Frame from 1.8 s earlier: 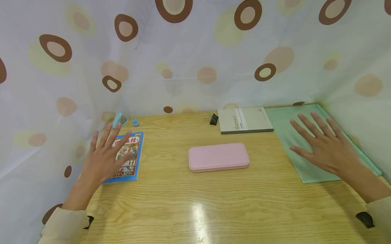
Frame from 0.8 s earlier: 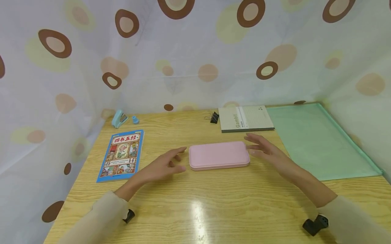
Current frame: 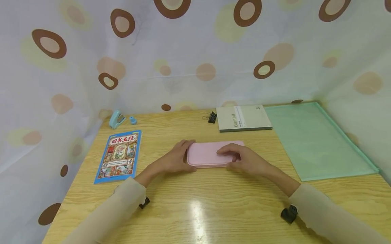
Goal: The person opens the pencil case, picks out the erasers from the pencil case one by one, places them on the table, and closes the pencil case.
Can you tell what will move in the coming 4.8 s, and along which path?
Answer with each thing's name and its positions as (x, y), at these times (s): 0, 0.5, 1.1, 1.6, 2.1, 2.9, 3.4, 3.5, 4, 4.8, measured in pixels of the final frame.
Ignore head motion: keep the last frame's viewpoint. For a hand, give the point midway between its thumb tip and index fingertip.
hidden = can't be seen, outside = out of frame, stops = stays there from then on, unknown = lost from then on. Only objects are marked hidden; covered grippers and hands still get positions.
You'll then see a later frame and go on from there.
pink pencil case: (217, 154) (216, 154) (217, 153) (216, 152) (216, 151) (216, 151) (216, 152) (216, 153) (218, 145) (218, 144)
right hand: (225, 158) (221, 162) (220, 159) (221, 156) (222, 156) (222, 154) (225, 148) (226, 143) (236, 119) (242, 127)

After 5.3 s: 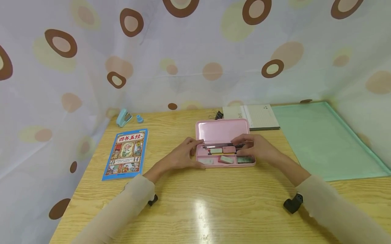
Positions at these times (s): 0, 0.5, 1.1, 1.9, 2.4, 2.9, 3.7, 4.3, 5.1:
light pink eraser: (229, 150) (229, 150) (230, 150) (230, 150) (231, 150) (245, 141) (264, 141) (264, 142) hidden
right hand: (238, 146) (234, 148) (234, 150) (235, 149) (234, 148) (249, 138) (269, 135) (269, 133) (237, 138)

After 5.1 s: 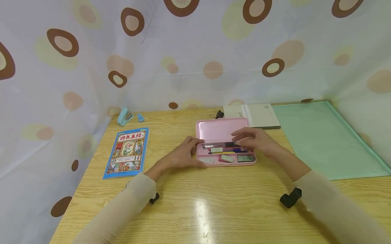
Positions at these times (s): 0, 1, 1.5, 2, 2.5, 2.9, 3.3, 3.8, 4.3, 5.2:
pale green eraser: (216, 150) (216, 150) (220, 149) (245, 136) (275, 137) (279, 140) stops
right hand: (238, 137) (222, 149) (226, 147) (251, 136) (280, 135) (284, 137) (283, 137) (265, 140) (242, 153) (231, 158)

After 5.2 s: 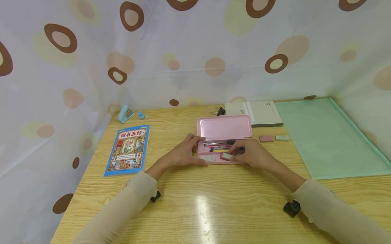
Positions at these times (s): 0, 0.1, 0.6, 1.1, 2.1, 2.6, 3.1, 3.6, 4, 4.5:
pale green eraser: (228, 156) (228, 156) (231, 154) (251, 143) (267, 147) stops
right hand: (233, 156) (232, 156) (236, 152) (257, 143) (271, 145) (266, 142) (256, 149) (252, 154) stops

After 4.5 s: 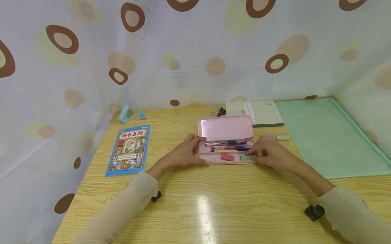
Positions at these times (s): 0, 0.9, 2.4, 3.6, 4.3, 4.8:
green patterned eraser: (248, 158) (249, 158) (286, 144) stops
right hand: (251, 155) (253, 155) (289, 140) (237, 157) (233, 156) (232, 158)

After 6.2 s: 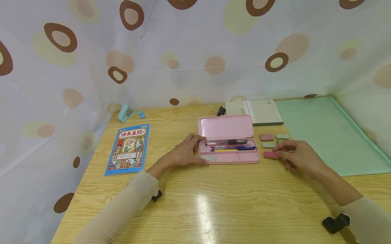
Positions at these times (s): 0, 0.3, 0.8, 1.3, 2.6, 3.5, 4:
white eraser: (209, 158) (209, 158) (209, 158) (209, 158) (208, 158) (221, 155) (260, 148)
right hand: (276, 151) (277, 150) (270, 142) (233, 151) (216, 157) (228, 151) (265, 143)

